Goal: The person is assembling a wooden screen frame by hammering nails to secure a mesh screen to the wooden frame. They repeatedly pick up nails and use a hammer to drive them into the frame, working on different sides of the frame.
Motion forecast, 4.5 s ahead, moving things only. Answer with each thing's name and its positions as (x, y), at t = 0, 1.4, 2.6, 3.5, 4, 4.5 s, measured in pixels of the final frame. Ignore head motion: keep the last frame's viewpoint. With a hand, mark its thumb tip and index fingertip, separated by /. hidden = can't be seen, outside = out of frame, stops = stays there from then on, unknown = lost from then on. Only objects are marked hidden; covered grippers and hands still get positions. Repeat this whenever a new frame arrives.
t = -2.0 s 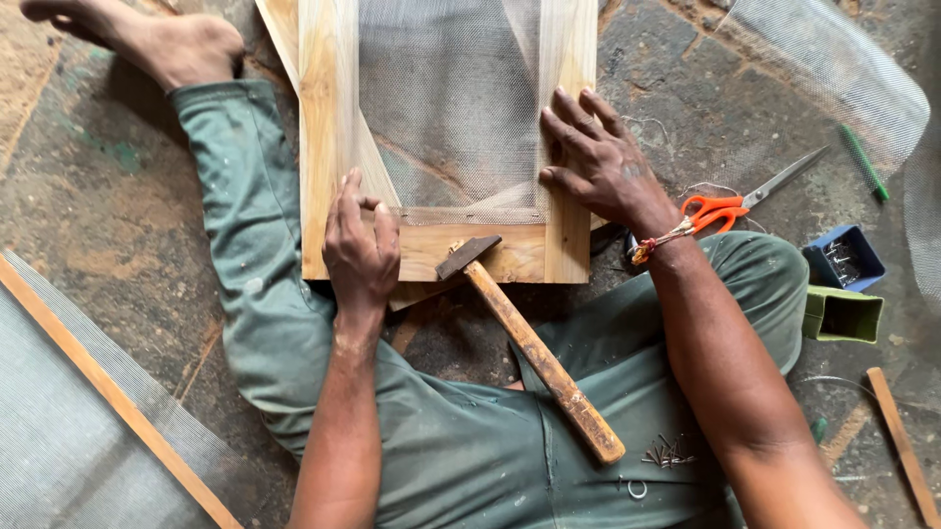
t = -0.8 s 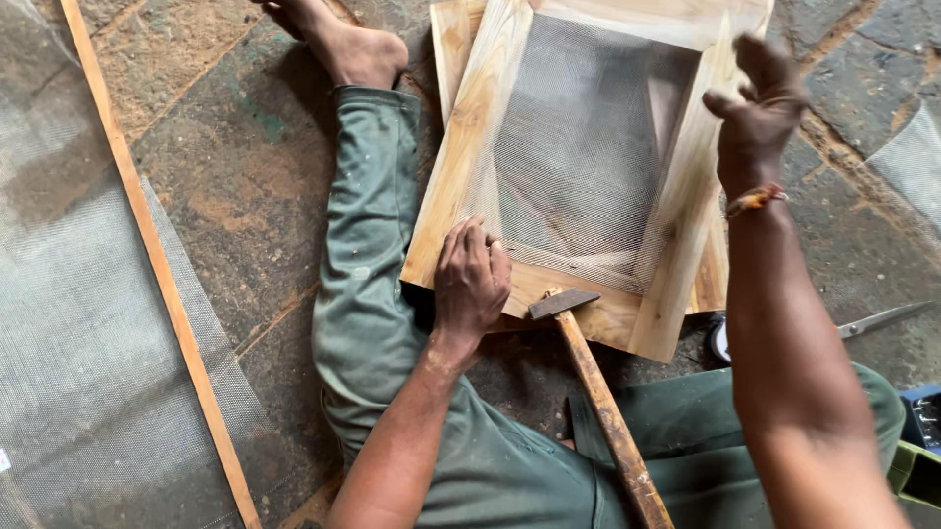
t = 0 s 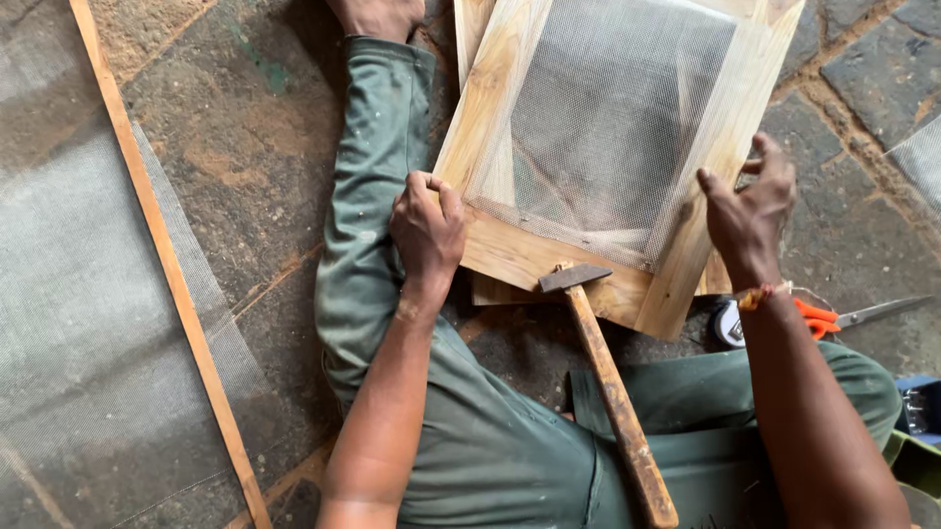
wooden frame with mesh screen: (615, 125) (634, 175) stops
hammer with wooden handle: (613, 394) (670, 323) (638, 296) (607, 260) (605, 279) (597, 269)
left hand: (444, 184)/(436, 188) (562, 214)/(556, 207) (555, 213)/(552, 211) (552, 211)/(549, 209) (542, 190)/(502, 152) (546, 200)/(493, 153)
right hand: (706, 179)/(758, 144) (627, 349)/(658, 316) (618, 335)/(653, 281) (599, 305)/(618, 255) (597, 324)/(613, 271) (593, 318)/(608, 263)

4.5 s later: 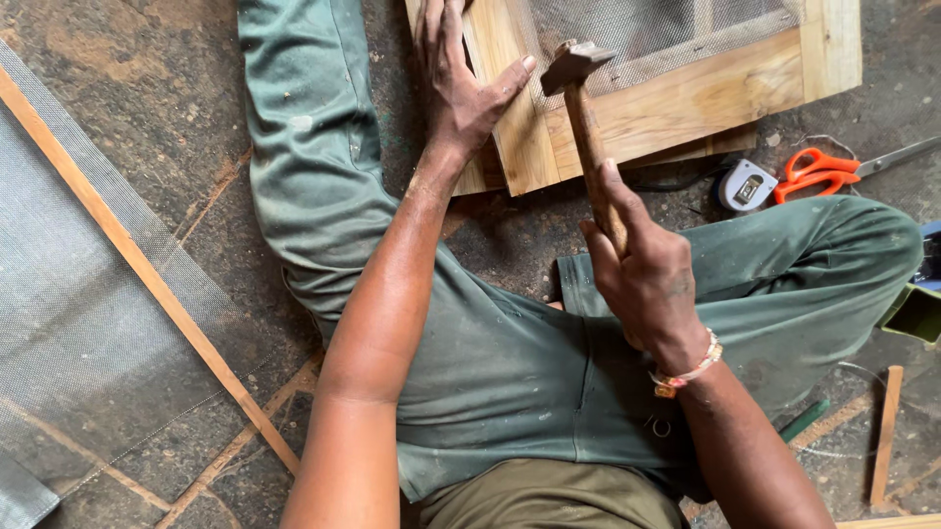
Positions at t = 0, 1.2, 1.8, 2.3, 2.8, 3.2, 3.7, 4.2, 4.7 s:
wooden frame with mesh screen: (647, 22) (644, 16) (641, 17) (645, 9) outside outside outside outside outside
hammer with wooden handle: (595, 173) (600, 191) (610, 187) (597, 173) (600, 163) (637, 289) (589, 369) (620, 361) (620, 361)
left hand: (529, 64)/outside (525, 62)/outside (524, 60)/outside (527, 50)/outside (509, 39)/outside (505, 28)/outside outside outside outside
right hand: (585, 229)/(609, 161) (592, 236)/(612, 170) (606, 232)/(623, 161) (605, 217)/(604, 157) (611, 206)/(604, 182) (622, 308)/(642, 230) (585, 357)/(581, 324) (675, 192)/(689, 163) (725, 178)/(705, 170)

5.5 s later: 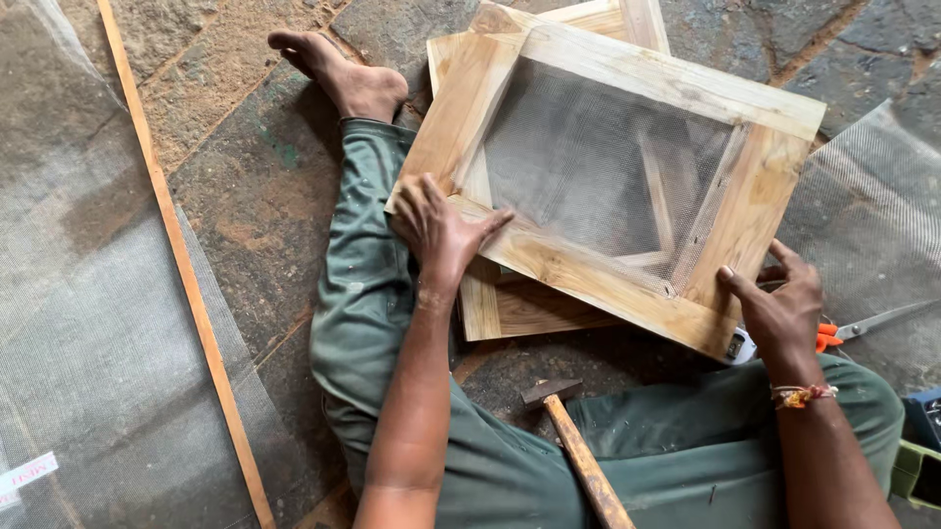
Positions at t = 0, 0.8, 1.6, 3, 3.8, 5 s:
wooden frame with mesh screen: (606, 173) (586, 172) (577, 164) (577, 171) (600, 167) (602, 172)
left hand: (515, 215)/(426, 171) (449, 193)/(435, 202) (442, 188)/(429, 201) (427, 204)/(424, 204) (449, 203)/(436, 210) (445, 198)/(434, 207)
right hand: (725, 273)/(766, 235) (711, 266)/(747, 233) (616, 301)/(620, 257) (613, 156)/(686, 116) (583, 148)/(641, 92) (514, 122)/(555, 63)

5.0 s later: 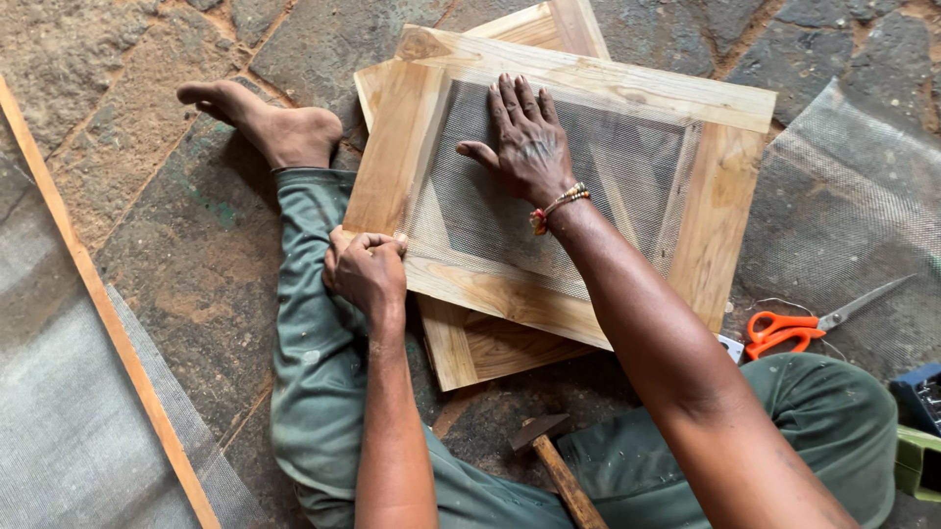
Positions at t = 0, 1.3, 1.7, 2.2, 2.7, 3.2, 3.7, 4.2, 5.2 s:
wooden frame with mesh screen: (559, 188) (531, 205) (559, 193) (559, 203) (555, 195) (554, 198) (544, 214) (538, 226) (521, 234)
left hand: (403, 237)/(394, 248) (400, 242)/(400, 245) (417, 257)/(411, 259) (405, 258)/(393, 258) (425, 254)/(412, 251) (427, 249)/(414, 251) (422, 240)/(410, 246) (413, 241)/(412, 241) (408, 241)/(411, 238)
right hand: (461, 151)/(496, 85) (559, 341)/(580, 288) (603, 334)/(596, 290) (603, 329)/(601, 286) outside outside outside outside outside

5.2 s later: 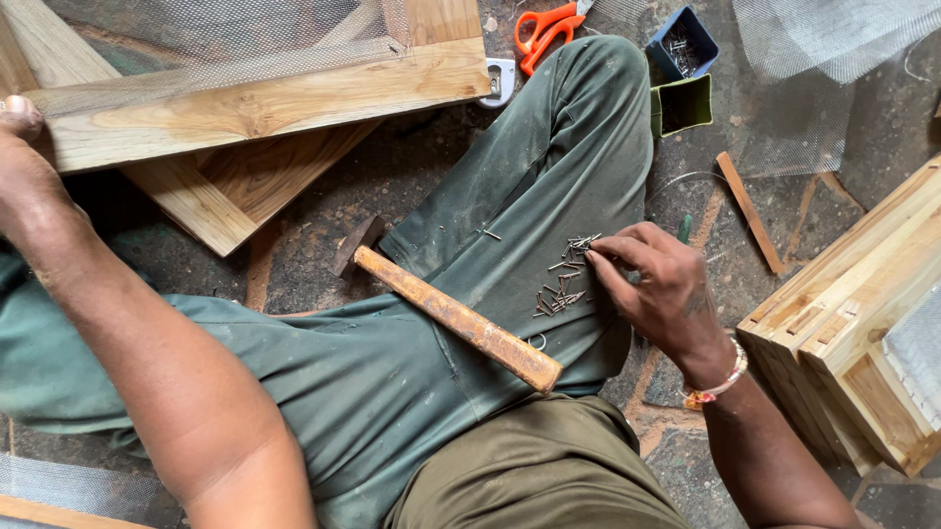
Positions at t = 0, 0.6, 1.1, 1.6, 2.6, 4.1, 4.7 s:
wooden frame with mesh screen: (206, 29) (218, 13) (227, 1) (227, 1) (227, 1) (194, 17) outside
hammer with wooden handle: (444, 310) (444, 310) (444, 310) (444, 310) (501, 288) (446, 152) (490, 127)
small metal nail: hidden (597, 245) (499, 208) hidden hidden hidden (398, 15)
left hand: (28, 107)/(29, 100) (39, 126)/(22, 133) (345, 168)/(327, 137) (398, 124)/(402, 117) (369, 69)/(363, 76) (362, 74)/(354, 66) (412, 96)/(381, 37)
right hand: (594, 260)/(599, 246) (603, 255)/(601, 243) (508, 219)/(509, 209) (484, 225)/(486, 205) (509, 320)/(512, 283) (457, 210)/(442, 141) (489, 183)/(499, 111)

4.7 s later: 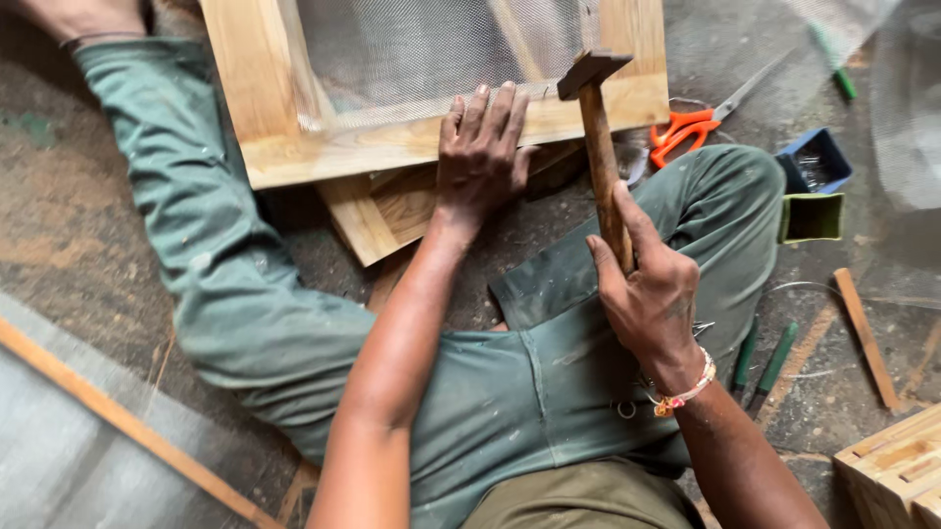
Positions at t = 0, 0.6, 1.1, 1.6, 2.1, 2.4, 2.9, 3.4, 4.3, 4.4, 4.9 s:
wooden frame with mesh screen: (434, 32) (438, 28) (430, 24) (427, 13) (428, 20) (426, 24) (424, 25) (443, 24) stops
hammer with wooden handle: (607, 191) (605, 162) (624, 125) (624, 132) (608, 160) (602, 147) (581, 173) (594, 163) (595, 160) (597, 160) (600, 153)
left hand: (530, 146)/(520, 94) (549, 137)/(526, 84) (543, 137)/(524, 85) (546, 130)/(524, 75) (543, 132)/(515, 80) (541, 133)/(512, 80) (533, 134)/(508, 80) (506, 238)/(508, 236) (472, 73)/(474, 67) (468, 63)/(470, 54) (457, 79)/(463, 69)
right hand: (594, 239)/(622, 180) (593, 210)/(616, 151) (604, 191)/(634, 136) (606, 192)/(634, 129) (593, 199)/(621, 141) (583, 203)/(604, 151) (576, 212)/(585, 158) (585, 210)/(596, 157) (591, 207)/(603, 152) stops

